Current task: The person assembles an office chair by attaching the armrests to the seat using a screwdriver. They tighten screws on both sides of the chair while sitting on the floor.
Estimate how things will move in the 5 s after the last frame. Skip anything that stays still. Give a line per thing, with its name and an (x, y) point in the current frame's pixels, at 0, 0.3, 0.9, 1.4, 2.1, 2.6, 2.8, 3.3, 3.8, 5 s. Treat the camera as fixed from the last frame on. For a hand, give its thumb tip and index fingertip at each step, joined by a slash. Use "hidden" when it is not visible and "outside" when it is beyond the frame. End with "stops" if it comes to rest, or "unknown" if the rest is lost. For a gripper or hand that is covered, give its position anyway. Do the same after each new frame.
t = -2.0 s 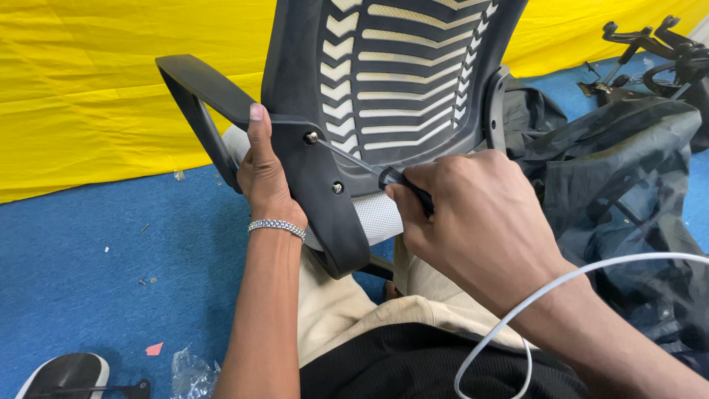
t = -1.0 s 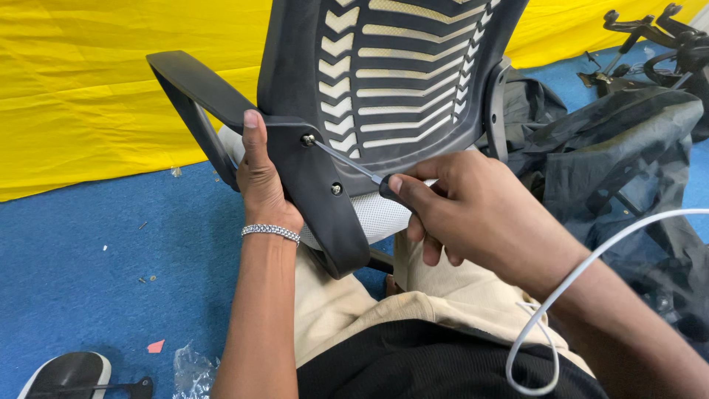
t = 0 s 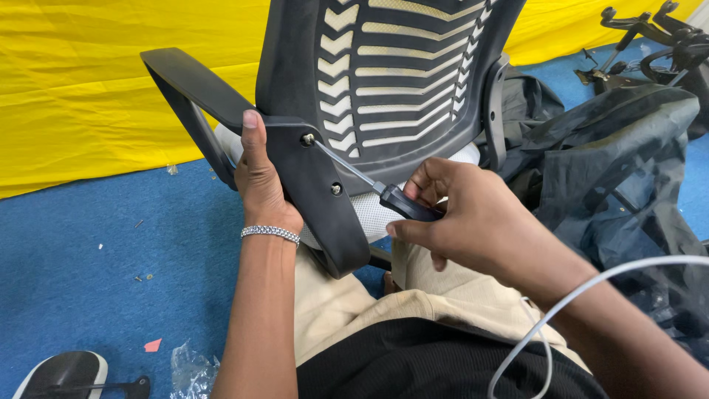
black-handled screwdriver: (391, 197) (394, 189) (400, 189) (392, 196) (390, 194) (394, 196) (398, 183) (401, 198) (394, 185) (400, 201)
right hand: (392, 232)/(415, 211) (399, 211)/(407, 184) (406, 165)/(386, 204) (397, 215)/(404, 218) (403, 205)/(422, 235) (396, 214)/(413, 193) (401, 205)/(407, 182) (400, 181)/(389, 207) (394, 205)/(407, 181) (398, 190)/(397, 207)

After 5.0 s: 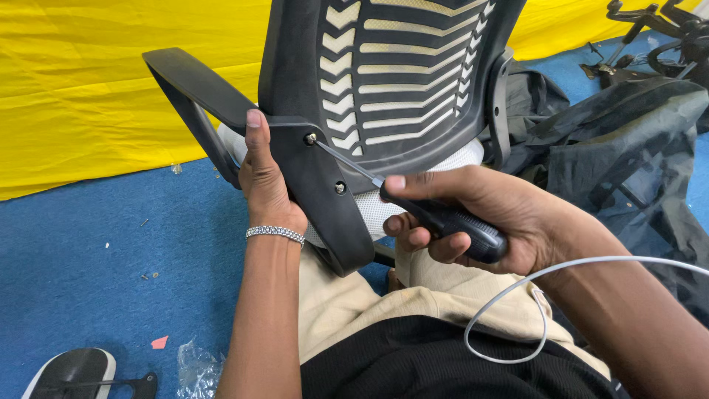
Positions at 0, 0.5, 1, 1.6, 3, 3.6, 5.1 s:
black-handled screwdriver: (401, 196) (399, 180) (399, 189) (399, 174) (394, 194) (392, 182) (395, 187)
right hand: (399, 185)/(399, 202) (407, 197)/(412, 170) (397, 175)/(396, 201) (403, 190)/(414, 169) (396, 229)/(416, 209) (404, 203)/(410, 178) (396, 205)/(414, 199)

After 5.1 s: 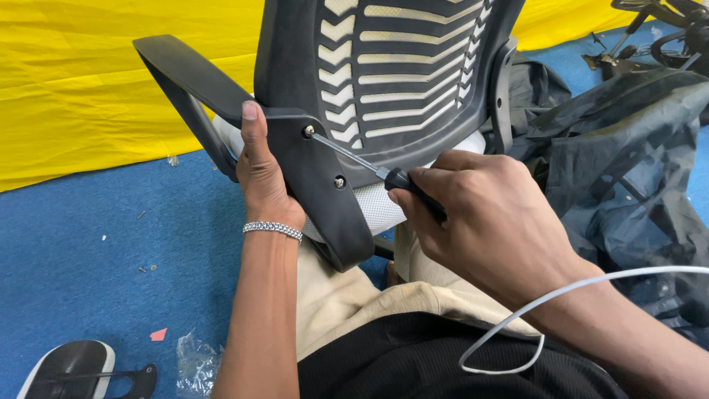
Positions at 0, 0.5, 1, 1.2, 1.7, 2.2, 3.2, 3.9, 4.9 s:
left hand: (253, 109)/(274, 113) (249, 107)/(275, 110) (250, 108)/(268, 112) (252, 108)/(270, 111) (256, 107)/(270, 108) (250, 105)/(271, 107) (258, 125)/(278, 116) (251, 125)/(284, 116) (252, 124)/(282, 116)
right hand: (397, 197)/(416, 192) (409, 164)/(387, 200) (409, 194)/(412, 179) (412, 200)/(415, 171) (409, 208)/(408, 181) (411, 168)/(406, 187) (407, 208)/(425, 182) stops

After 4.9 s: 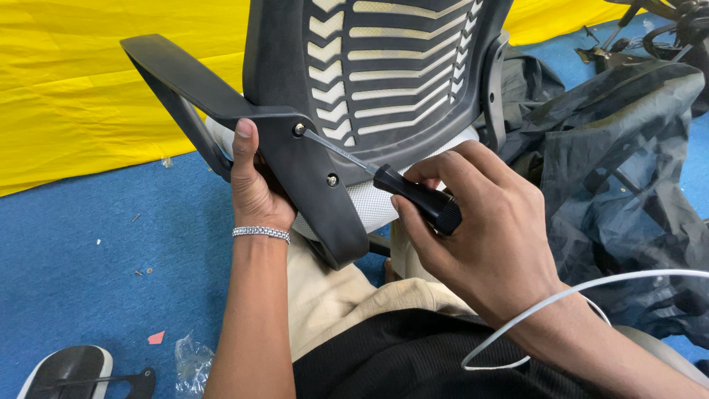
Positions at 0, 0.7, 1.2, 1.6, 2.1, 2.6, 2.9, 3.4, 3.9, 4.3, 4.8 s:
black-handled screwdriver: (388, 178) (382, 187) (393, 174) (383, 176) (385, 184) (385, 180) (386, 175) (386, 194) (445, 159) (474, 157) (437, 145)
black and white office chair: (368, 102) (364, 102) (367, 103) (368, 103) (364, 101) (366, 103) (367, 104) (367, 106) (367, 107) (362, 100) (349, 93)
left hand: (244, 125)/(275, 116) (243, 125)/(275, 114) (245, 126)/(275, 117) (249, 127)/(277, 117) (247, 128)/(275, 117) (248, 126)/(273, 115) (251, 127)/(278, 118) (249, 128)/(275, 119) (322, 134)/(287, 124) (308, 125)/(266, 105) (280, 115)/(247, 102)
right hand: (403, 204)/(418, 176) (403, 167)/(390, 203) (408, 193)/(419, 161) (394, 196)/(402, 171) (411, 156)/(409, 202) (392, 202)/(395, 170) (401, 199)/(401, 168) (411, 192)/(391, 209) (426, 183)/(432, 179) (445, 150)/(434, 170) (419, 136)/(416, 129)

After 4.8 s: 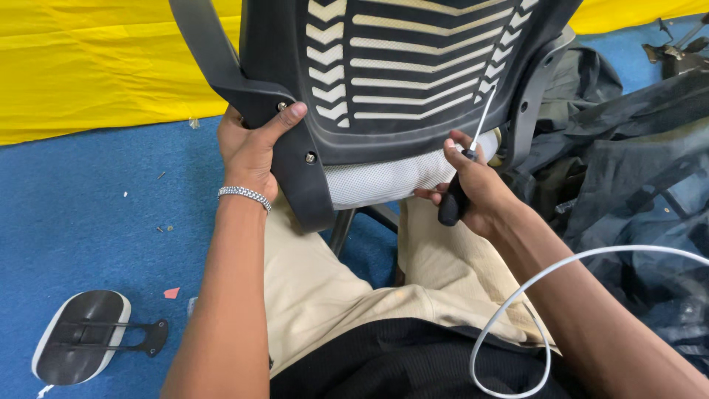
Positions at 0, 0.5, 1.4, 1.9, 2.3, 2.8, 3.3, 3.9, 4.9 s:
black-handled screwdriver: (470, 156) (457, 148) (450, 150) (456, 155) (465, 160) (450, 167) (469, 163) (480, 160) (465, 173)
black and white office chair: (382, 91) (385, 88) (376, 91) (379, 85) (378, 87) (375, 86) (358, 83) (344, 86) (356, 92)
left hand: (304, 111)/(273, 89) (309, 113)/(285, 98) (360, 140)/(364, 148) (352, 135)/(360, 152) (377, 150)/(377, 171) (358, 158)/(361, 174) (311, 142)/(318, 161) (404, 130)/(406, 147) (404, 139)/(402, 158)
right hand: (452, 145)/(450, 134) (438, 132)/(432, 134) (429, 147)/(423, 137) (440, 151)/(431, 146) (449, 153)/(444, 140) (431, 163)/(430, 144) (441, 164)/(435, 164) (447, 146)/(464, 138) (436, 154)/(442, 166)

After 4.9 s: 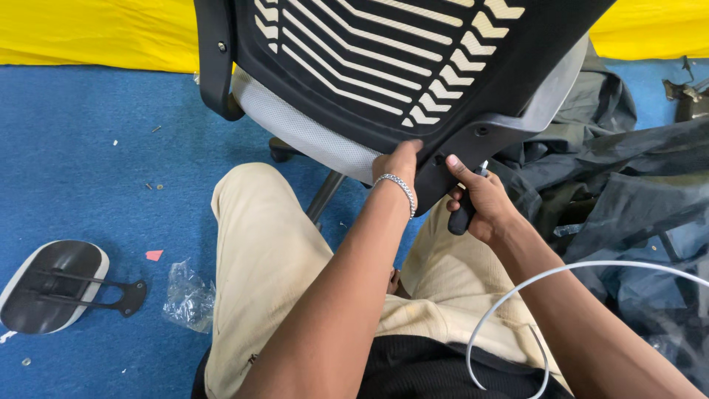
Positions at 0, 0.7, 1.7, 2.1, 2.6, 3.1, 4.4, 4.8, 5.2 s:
black-handled screwdriver: (477, 183) (441, 192) (455, 193) (475, 184) (529, 178) (459, 179) (414, 197) (401, 209) (374, 200)
black and white office chair: (377, 78) (391, 84) (386, 76) (374, 77) (384, 81) (374, 78) (383, 81) (365, 80) (368, 89)
left hand: (420, 137)/(414, 155) (387, 135)/(374, 155) (404, 138)/(401, 150) (417, 151)/(413, 164) (350, 128)/(348, 162) (361, 127)/(347, 163) (321, 135)/(329, 143) (316, 135)/(327, 146) (340, 163)/(345, 161)
right hand: (450, 158)/(455, 172) (409, 185)/(427, 188) (433, 164)/(444, 177) (454, 157)/(456, 168) (503, 149)/(513, 171) (435, 165)/(436, 155) (396, 193)/(392, 189) (384, 201)/(381, 199) (357, 187)/(352, 193)

